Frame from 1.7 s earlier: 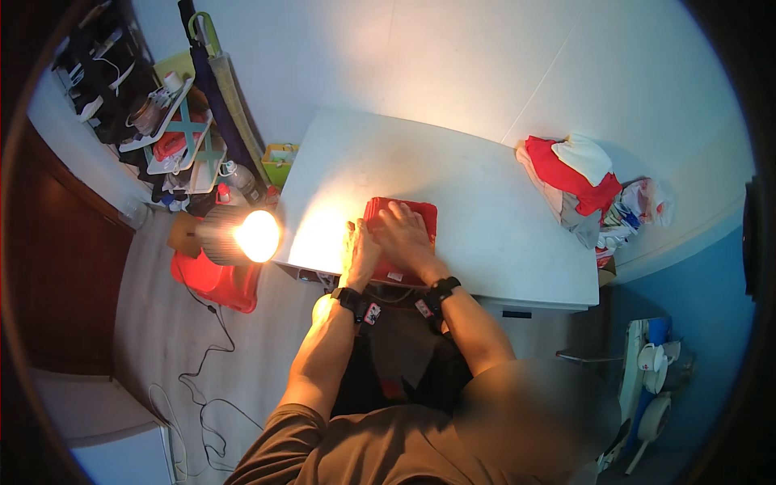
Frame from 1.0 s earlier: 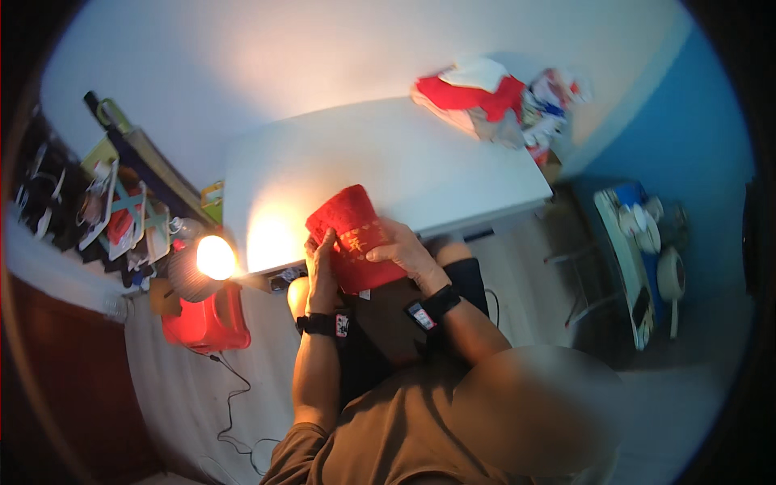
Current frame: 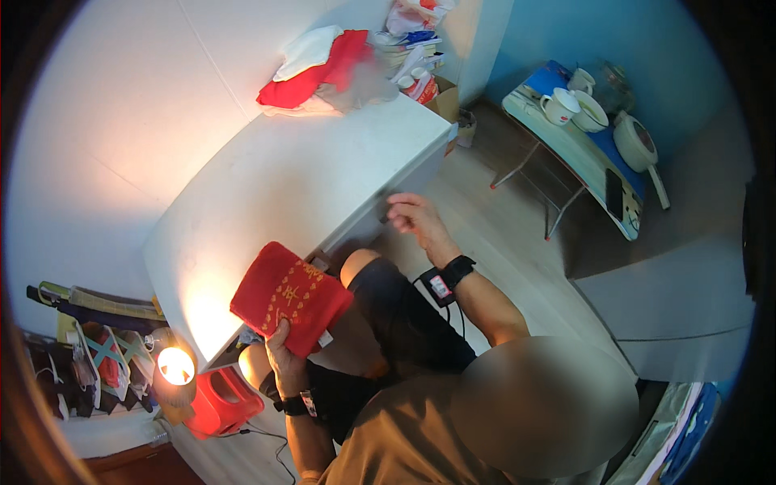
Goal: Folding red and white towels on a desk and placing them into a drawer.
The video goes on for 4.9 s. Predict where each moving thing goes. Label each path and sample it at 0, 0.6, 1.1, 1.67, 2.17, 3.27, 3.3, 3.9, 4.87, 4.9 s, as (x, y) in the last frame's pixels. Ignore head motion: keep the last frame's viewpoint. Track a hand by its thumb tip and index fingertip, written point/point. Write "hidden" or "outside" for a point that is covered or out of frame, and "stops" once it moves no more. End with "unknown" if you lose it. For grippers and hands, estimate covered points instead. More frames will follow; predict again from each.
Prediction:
red towel with gold embroidery: (289, 298) (271, 306) (269, 295) (364, 265) (381, 245) (384, 215) (386, 213) (374, 237) hidden hidden
white desk drawer with black handle: (386, 209) (401, 211) (410, 217) (435, 222) stops
left hand: (284, 322)/(283, 304) (263, 335)/(271, 323) (266, 327)/(266, 312) (350, 285)/(348, 264) (382, 255)/(386, 248) (349, 301)/(354, 290) (352, 303)/(356, 291) stops
right hand: (395, 209)/(390, 204) (396, 216)/(396, 218) (420, 234)/(420, 234) (451, 264)/(449, 268) (434, 254)/(409, 256) (376, 211)/(375, 206) (373, 216)/(371, 211) (375, 236)/(372, 232) (367, 224)/(368, 216) (367, 225)/(368, 216)

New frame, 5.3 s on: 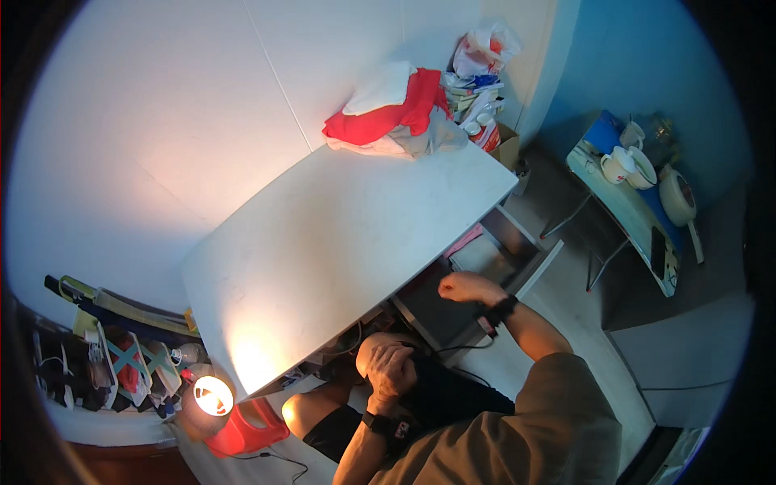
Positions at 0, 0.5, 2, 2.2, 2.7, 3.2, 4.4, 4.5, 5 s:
white desk drawer with black handle: (487, 275) (476, 282) hidden hidden (452, 261) stops
white textured towel: (378, 89) (378, 89) (374, 87) (376, 85) (377, 114) (419, 392) (366, 414) (347, 403) (322, 395)
left hand: (403, 358)/(408, 349) (399, 361)/(404, 357) (433, 356)/(435, 343) (435, 357)/(436, 343) (421, 351)/(426, 345) (394, 366)/(390, 353) (336, 402)/(315, 422) (302, 423)/(279, 444) (201, 433)/(186, 457)
right hand: (441, 292)/(445, 291) (480, 330)/(479, 331) (371, 107)/(376, 99) (376, 102)/(383, 97) (392, 84)/(395, 93) (402, 352)/(416, 342) (379, 344)/(366, 340) (390, 321)/(378, 318) (487, 227)/(477, 228)

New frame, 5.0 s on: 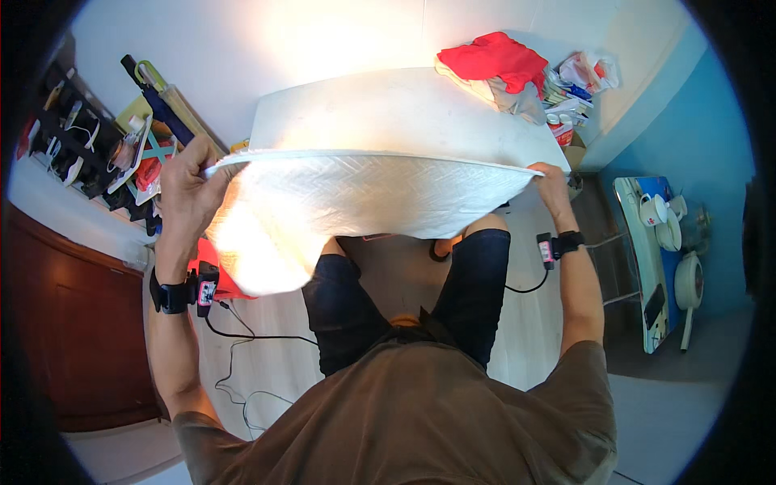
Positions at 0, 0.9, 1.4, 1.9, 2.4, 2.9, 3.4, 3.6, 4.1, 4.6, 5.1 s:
white textured towel: (358, 200) (400, 150) (382, 169) (379, 153) (377, 152) (375, 149) (368, 154) (370, 152) stops
left hand: (238, 162)/(203, 175) (257, 111)/(255, 111) (272, 126)/(266, 124) (285, 149)/(260, 137) (281, 140)/(260, 137) (261, 139)/(244, 128) (269, 178)/(263, 159) (285, 186)/(273, 165) (305, 186)/(288, 171) (290, 135)/(269, 130) (292, 139)/(269, 132)
right hand: (534, 177)/(527, 174) (528, 107)/(522, 101) (479, 101)/(477, 96) (481, 134)/(481, 118) (483, 140)/(483, 125) stops

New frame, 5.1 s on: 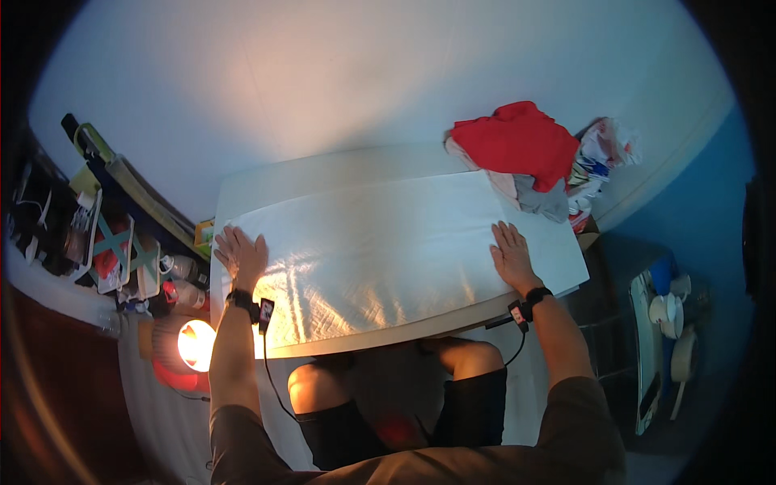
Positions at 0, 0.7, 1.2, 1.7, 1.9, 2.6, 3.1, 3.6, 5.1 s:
white textured towel: (370, 256) (374, 259) (334, 265) (330, 268) (326, 268) (375, 275) (360, 277) (359, 280) (358, 314)
left hand: (263, 240)/(236, 227) (358, 279)/(343, 245) (377, 272)/(379, 258) (370, 296)/(371, 286) (365, 299)/(362, 286) (422, 342)/(423, 332) (284, 298)/(286, 302) (285, 309)/(279, 307) (217, 339)/(205, 325)
right hand: (494, 249)/(497, 226) (494, 249)/(498, 238) (382, 253)/(367, 238) (406, 219)/(394, 213) (412, 218)/(402, 214) (505, 245)/(497, 240) (368, 199)/(372, 202) (339, 192)/(337, 187) (503, 285)/(528, 272)

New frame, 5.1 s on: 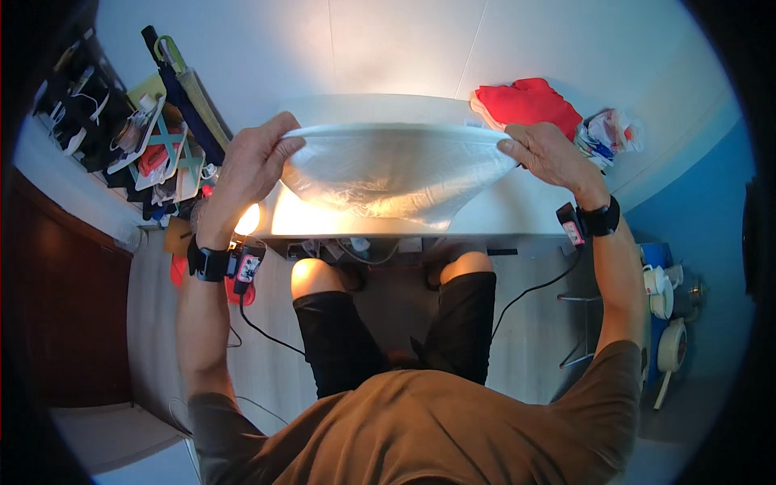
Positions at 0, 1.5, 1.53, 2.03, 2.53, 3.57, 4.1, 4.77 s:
left hand: (300, 149)/(291, 142) (336, 254)/(348, 228) (335, 255)/(348, 229) (367, 166)/(357, 144) (369, 163)/(359, 141) (350, 203)/(340, 174) (341, 247)/(358, 218) (347, 246)/(357, 217)
right hand: (501, 145)/(520, 150) (472, 237)/(460, 231) (472, 237)/(461, 232) (402, 158)/(403, 141) (438, 155)/(442, 137) (468, 204)/(470, 173) (466, 237)/(452, 217) (467, 240)/(453, 220)

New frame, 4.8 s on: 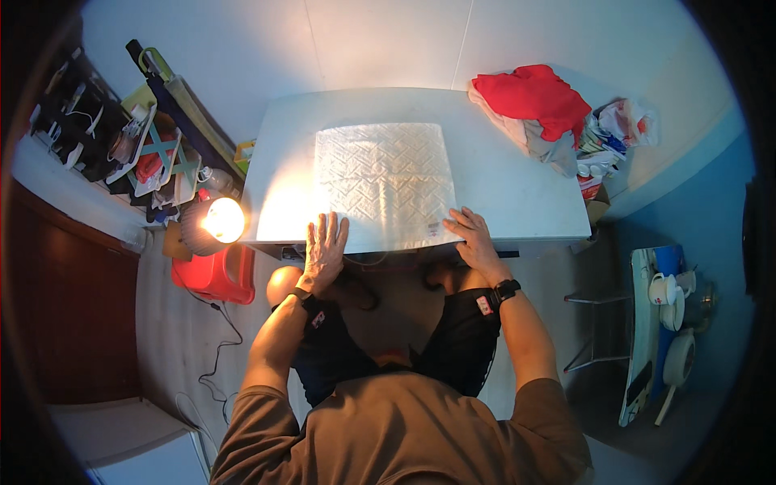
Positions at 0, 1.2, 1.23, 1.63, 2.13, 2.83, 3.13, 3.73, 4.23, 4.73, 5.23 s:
white textured towel: (384, 187) (401, 222) (401, 214) (390, 188) (389, 185) (389, 185) (389, 185) (389, 185) (388, 187) (389, 205) (389, 196)
left hand: (334, 250)/(343, 221) (332, 155)/(331, 156) (336, 149)/(333, 149) (337, 134)/(332, 137) (378, 154)/(373, 130) (366, 189)/(358, 164) (352, 197)/(341, 169) (340, 233)/(334, 201) (326, 246)/(339, 227) (321, 267)/(327, 256) (324, 208)/(327, 203)
right hand: (461, 243)/(445, 223) (480, 159)/(479, 160) (472, 152)/(472, 154) (442, 134)/(450, 140) (381, 153)/(384, 132) (404, 192)/(406, 169) (446, 191)/(453, 166) (462, 221)/(467, 196) (457, 242)/(442, 227) (465, 256)/(460, 247) (464, 209)/(463, 204)

